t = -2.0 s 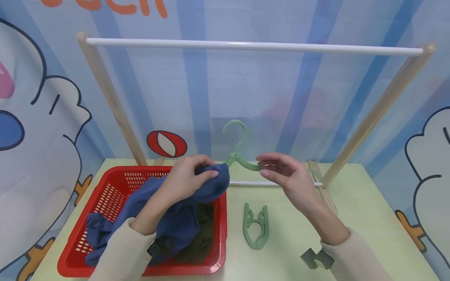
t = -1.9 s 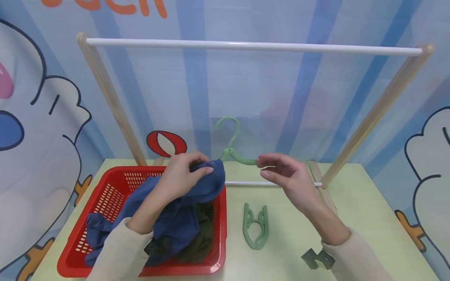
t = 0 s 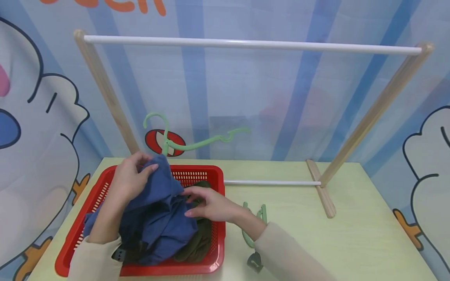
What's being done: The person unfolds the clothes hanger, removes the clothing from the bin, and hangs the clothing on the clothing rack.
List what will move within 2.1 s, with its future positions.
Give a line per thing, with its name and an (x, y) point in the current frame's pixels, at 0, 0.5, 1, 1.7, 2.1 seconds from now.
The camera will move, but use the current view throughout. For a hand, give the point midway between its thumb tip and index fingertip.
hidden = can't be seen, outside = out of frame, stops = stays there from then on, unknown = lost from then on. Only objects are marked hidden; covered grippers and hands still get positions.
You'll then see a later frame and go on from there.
unfolded green plastic hanger: (167, 143) (161, 140) (161, 141) (156, 142) (160, 138)
blue T-shirt: (156, 211) (154, 210) (155, 210) (157, 210) (166, 205)
right hand: (186, 199) (188, 207) (188, 207) (206, 205) (229, 192)

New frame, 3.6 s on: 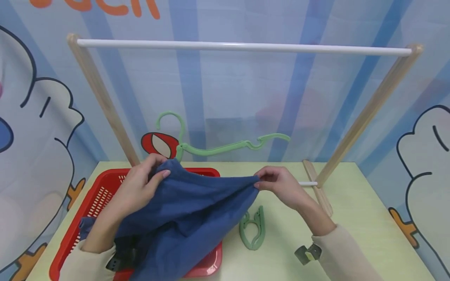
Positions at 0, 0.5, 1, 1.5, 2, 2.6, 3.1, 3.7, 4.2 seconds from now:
unfolded green plastic hanger: (182, 147) (179, 141) (175, 144) (177, 152) (175, 156) (176, 159) (174, 159) (172, 156) (171, 154)
blue T-shirt: (181, 217) (186, 205) (193, 200) (197, 202) stops
left hand: (174, 167) (172, 164) (168, 167) (168, 172) (168, 176) (166, 179) (165, 179) (164, 177) (164, 174)
right hand: (251, 180) (260, 164) (273, 155) (287, 155) (290, 156) (292, 155) (291, 154) (287, 159) (287, 160)

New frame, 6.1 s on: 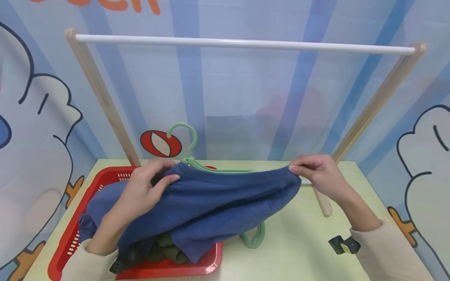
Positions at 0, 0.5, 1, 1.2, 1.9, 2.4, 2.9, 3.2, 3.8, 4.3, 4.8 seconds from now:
unfolded green plastic hanger: hidden (198, 162) (197, 165) (199, 165) (200, 163) (203, 167) (207, 166) (209, 164) (212, 168) (224, 159) (229, 148)

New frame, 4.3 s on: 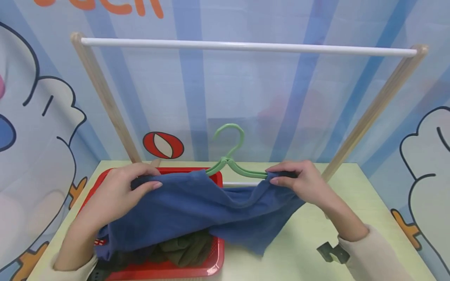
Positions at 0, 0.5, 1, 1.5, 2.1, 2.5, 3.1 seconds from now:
unfolded green plastic hanger: (226, 160) (231, 150) (226, 154) (221, 151) (240, 157) (241, 150) (280, 110)
blue T-shirt: (200, 207) (201, 203) (202, 204) (203, 201) (205, 203) (204, 200) (215, 162)
left hand: (167, 179) (146, 177) (152, 178) (147, 178) (160, 175) (158, 166) (152, 176)
right hand: (265, 173) (270, 166) (279, 169) (301, 175) (280, 176) (279, 175) (301, 156)

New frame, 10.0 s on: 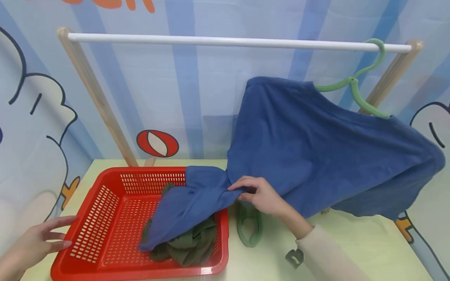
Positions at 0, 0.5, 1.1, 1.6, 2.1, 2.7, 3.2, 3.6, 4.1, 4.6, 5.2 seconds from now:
blue T-shirt: (309, 155) (332, 156) (356, 151) (351, 155) (352, 155) (348, 155) stops
left hand: (88, 225) (88, 226) (88, 226) (87, 225) (88, 226) (87, 228) (88, 213) (116, 196) (165, 179) (204, 181) (228, 187)
right hand: (233, 190) (273, 172) (338, 166) (300, 193) (295, 195) (297, 193) (302, 186) (298, 186) (289, 187) (281, 189) (270, 197)

